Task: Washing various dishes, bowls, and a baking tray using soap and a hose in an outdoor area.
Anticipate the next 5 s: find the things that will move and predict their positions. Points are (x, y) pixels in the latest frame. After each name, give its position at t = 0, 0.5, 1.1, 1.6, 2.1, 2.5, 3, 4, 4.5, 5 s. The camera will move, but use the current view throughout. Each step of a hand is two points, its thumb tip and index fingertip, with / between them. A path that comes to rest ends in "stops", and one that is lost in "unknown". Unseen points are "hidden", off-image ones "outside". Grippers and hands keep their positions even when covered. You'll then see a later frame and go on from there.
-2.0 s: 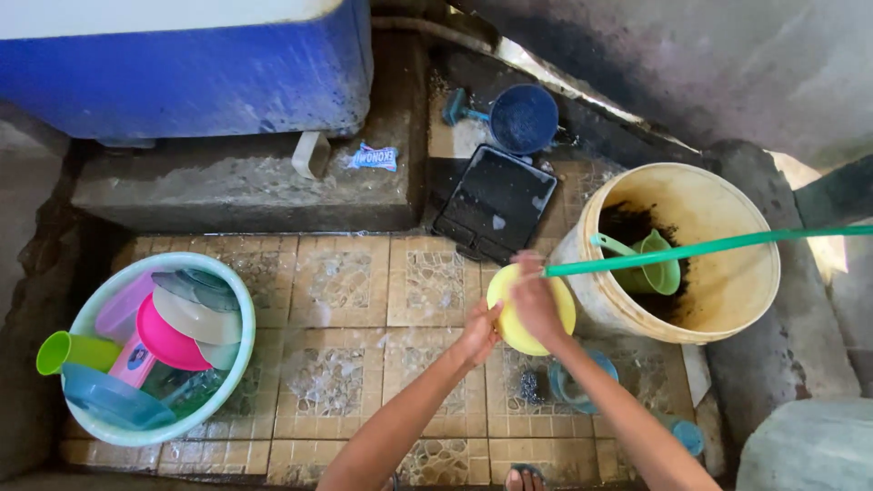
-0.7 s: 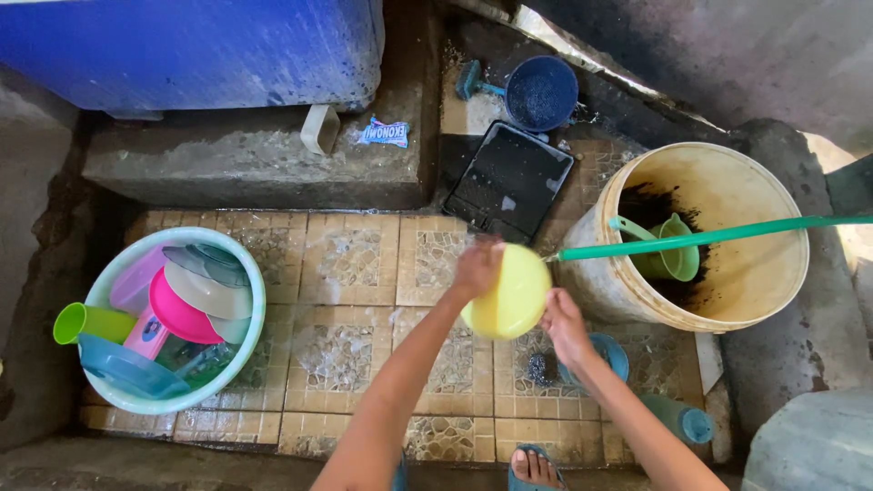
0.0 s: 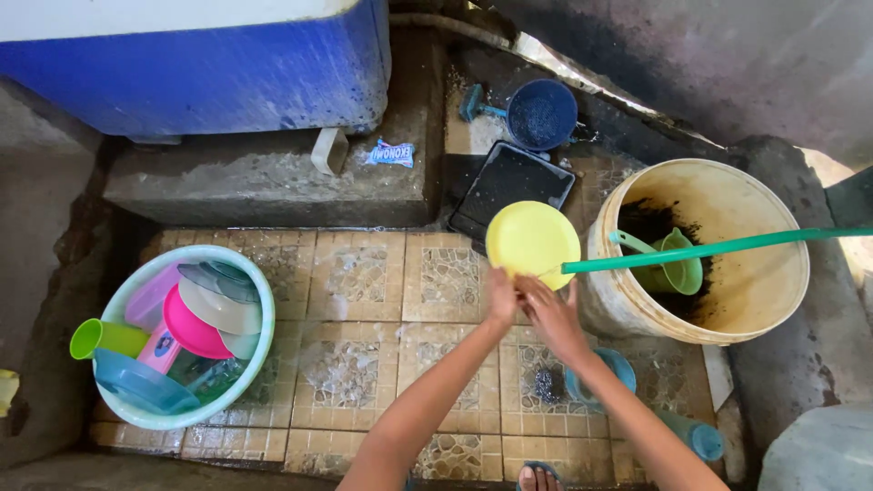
yellow plastic plate: (532, 244) (533, 282) (513, 285) (526, 286) (234, 240) (213, 280) (218, 329) (176, 358) stops
black grill tray: (510, 188) (510, 188) (510, 188) (510, 188) (510, 188) (510, 188) (510, 188) (510, 188) (508, 210) (513, 234)
green hose: (716, 248) (716, 248) (716, 248) (716, 248) (716, 248) (716, 248) (716, 248) (716, 248) (716, 248) (758, 287)
left hand: (499, 269)/(513, 270) (480, 262)/(494, 262) (482, 277)/(471, 292) (486, 281)/(498, 272) (266, 258)/(268, 252) (231, 306)/(241, 287) (267, 362)/(260, 333) (507, 293)/(491, 268) (493, 255)/(479, 260) (496, 252)/(503, 252)
right hand: (527, 305)/(521, 279) (501, 287)/(502, 256) (549, 281)/(562, 248) (539, 305)/(532, 304) (545, 298)/(537, 291) (546, 304)/(538, 298) (547, 301)/(540, 293) (531, 315)/(522, 308) (543, 330)/(543, 324) (584, 292)/(566, 272)

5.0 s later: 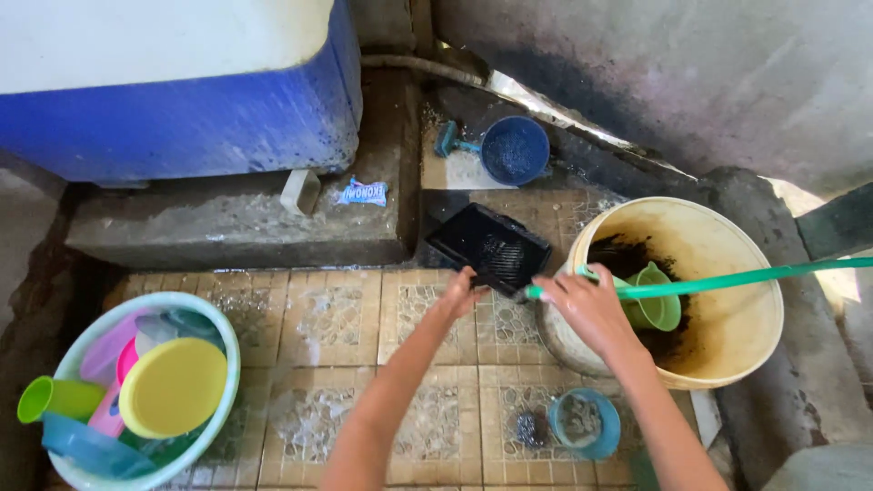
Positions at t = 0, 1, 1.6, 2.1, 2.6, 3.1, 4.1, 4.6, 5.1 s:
black grill tray: (488, 248) (380, 329) (358, 336) (352, 321) (363, 320) (394, 339) (400, 350) (401, 350) (403, 357)
green hose: (703, 285) (600, 384) (682, 388) (621, 360) stops
white soapy dishcloth: (580, 419) (580, 419) (580, 419) (544, 412) (517, 394) (413, 313) (413, 257) (331, 300) (351, 304)
left hand: (476, 266)/(482, 267) (381, 299)/(378, 296) (321, 316)/(328, 309) (330, 317)/(318, 296) (346, 327)/(347, 325) (353, 370)/(356, 363) (356, 394)/(358, 379) (370, 388)/(378, 363) (373, 392)/(382, 369)
right hand: (552, 298)/(535, 280) (434, 331)/(416, 323) (575, 321)/(568, 300) (547, 417)/(549, 402) (526, 391)/(529, 393) (420, 325)/(426, 305) (416, 256)/(429, 236) (355, 303)/(343, 285) (372, 306)/(360, 289)

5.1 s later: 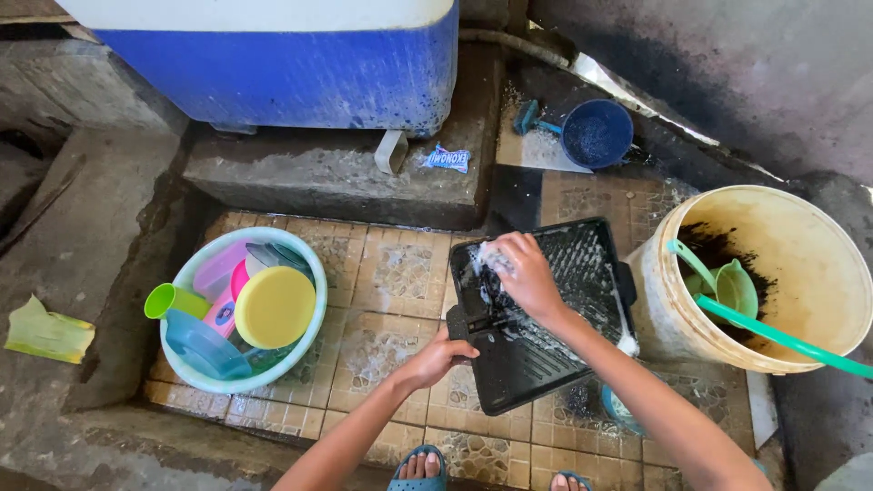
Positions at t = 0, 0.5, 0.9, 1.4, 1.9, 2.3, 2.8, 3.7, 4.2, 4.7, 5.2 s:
black grill tray: (542, 314) (542, 309) (520, 299) (515, 295) (521, 302) (506, 291) (485, 272) (484, 251) (482, 271) (479, 268) (490, 285)
white soapy dishcloth: (495, 258) (515, 250) (464, 274) (469, 249) (480, 249) (505, 272) (461, 318) (455, 332) (496, 311) (460, 312) (503, 256)
left hand: (473, 352)/(481, 332) (472, 350)/(480, 327) (469, 343)/(475, 327) (464, 347)/(471, 325) (467, 347)/(474, 327) (443, 338)/(443, 322) (432, 325)/(431, 309) (431, 309)/(431, 291) (409, 297)/(414, 290) (408, 298)/(414, 293) (414, 310)/(420, 301)
right hand: (498, 267)/(491, 249) (526, 239)/(534, 233) (477, 286)/(469, 270) (472, 242)/(482, 232) (486, 251)/(486, 233) (504, 274)/(499, 266) (473, 333)/(455, 308) (457, 343)/(460, 332) (497, 313)/(500, 310) (463, 330)/(450, 324) (502, 271)/(487, 259)

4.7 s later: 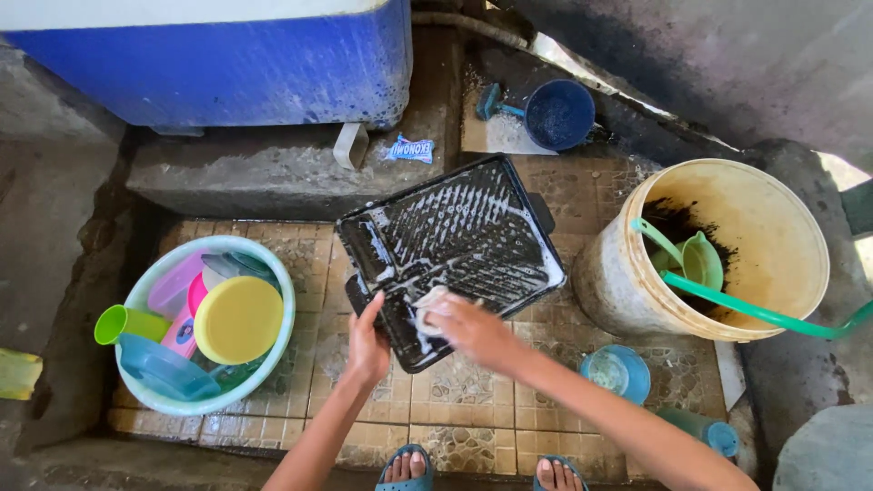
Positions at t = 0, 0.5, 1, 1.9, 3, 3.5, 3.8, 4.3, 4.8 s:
black grill tray: (450, 261) (462, 277) (467, 293) (436, 283) (455, 290) (468, 289) (496, 292) (471, 289) (471, 292)
white soapy dishcloth: (432, 310) (471, 248) (489, 222) (522, 284) (444, 333) (441, 290) (404, 288) (430, 330) (470, 326)
left hand: (379, 298)/(386, 292) (387, 309)/(392, 300) (386, 318)/(394, 309) (365, 311)/(364, 309) (388, 321)/(389, 309) (400, 334)/(398, 309) (426, 322)/(427, 303) (404, 305)/(405, 299) (377, 277)/(387, 276)
right hand: (437, 327)/(424, 321) (473, 263)/(457, 251) (480, 240)/(477, 227) (523, 298)/(524, 281) (458, 356)/(437, 346) (457, 304)/(443, 282) (418, 309)/(398, 293) (431, 368)/(425, 327) (479, 339)/(470, 328)

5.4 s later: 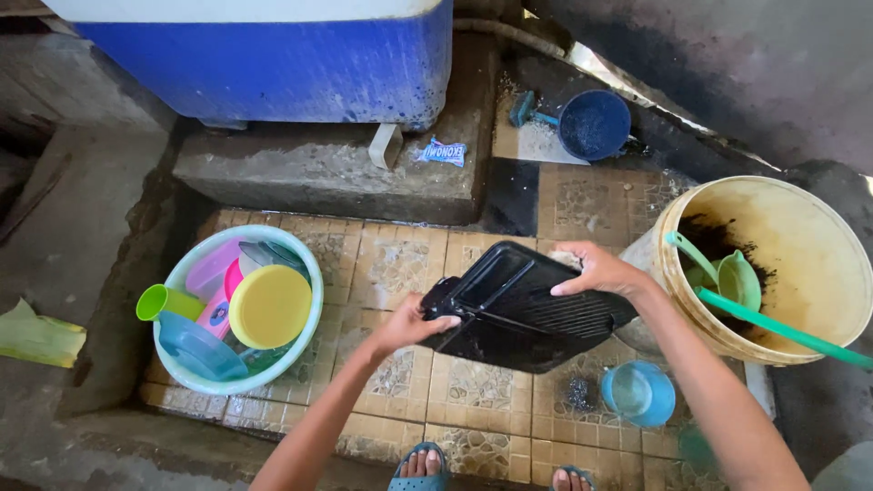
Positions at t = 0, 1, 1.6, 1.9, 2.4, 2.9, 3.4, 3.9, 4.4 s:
black grill tray: (528, 308) (515, 298) (490, 286) (469, 271) (486, 290) (460, 269) (477, 271) (465, 267) (456, 264)
white soapy dishcloth: (565, 258) (475, 279) (497, 269) (511, 278) (485, 249) (537, 247) (444, 334) (493, 353) (549, 305)
left hand: (454, 326)/(449, 319) (424, 292)/(442, 316) (395, 286)/(424, 297) (376, 284)/(406, 291) (394, 291)/(421, 302) (378, 278)/(403, 285) (389, 281)/(417, 292) (385, 281)/(411, 287) (371, 286)/(401, 289)
right hand: (554, 295)/(547, 274) (456, 290)/(456, 289) (482, 281)/(496, 242) (510, 295)/(506, 262) (490, 251)/(497, 210) (530, 264)/(532, 235) (452, 335)/(441, 330) (496, 359)/(496, 353) (551, 313)/(548, 308)

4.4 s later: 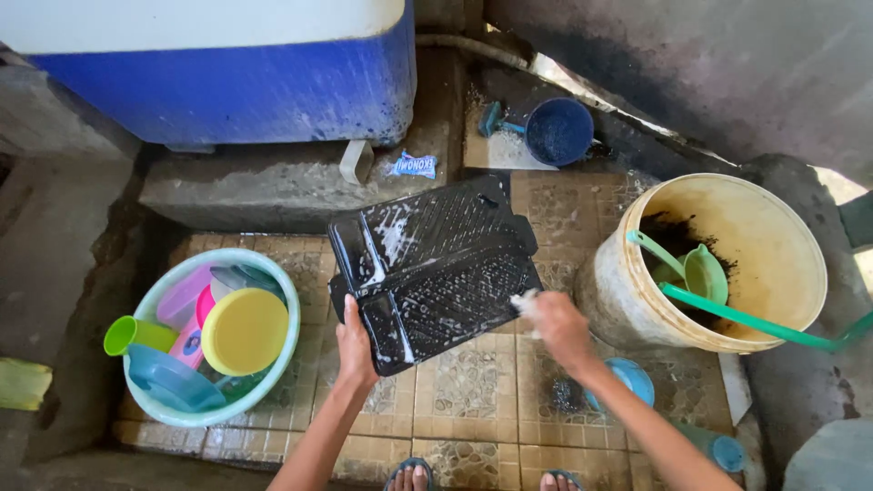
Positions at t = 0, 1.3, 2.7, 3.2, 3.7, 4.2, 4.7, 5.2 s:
black grill tray: (434, 271) (455, 295) (476, 276) (478, 272) (478, 266) (480, 265) (487, 267) (486, 271)
green hose: (765, 325) (765, 325) (662, 332) (654, 334) (651, 335) (659, 338) (675, 347) (685, 345)
white soapy dishcloth: (527, 306) (614, 391) stops
left hand: (350, 298)/(381, 300) (431, 287)/(431, 299) (486, 268)/(481, 248) (489, 262)/(481, 256) (490, 258)/(478, 252) (489, 258)/(475, 254) (485, 265)/(469, 250) (475, 270)/(463, 253)
right hand: (531, 313)/(528, 309) (627, 323)/(619, 318) (493, 265)/(487, 253) (486, 272)/(476, 269) (486, 292)/(481, 288) (506, 302)/(503, 306) (519, 315)/(517, 309) (555, 279)/(553, 275)

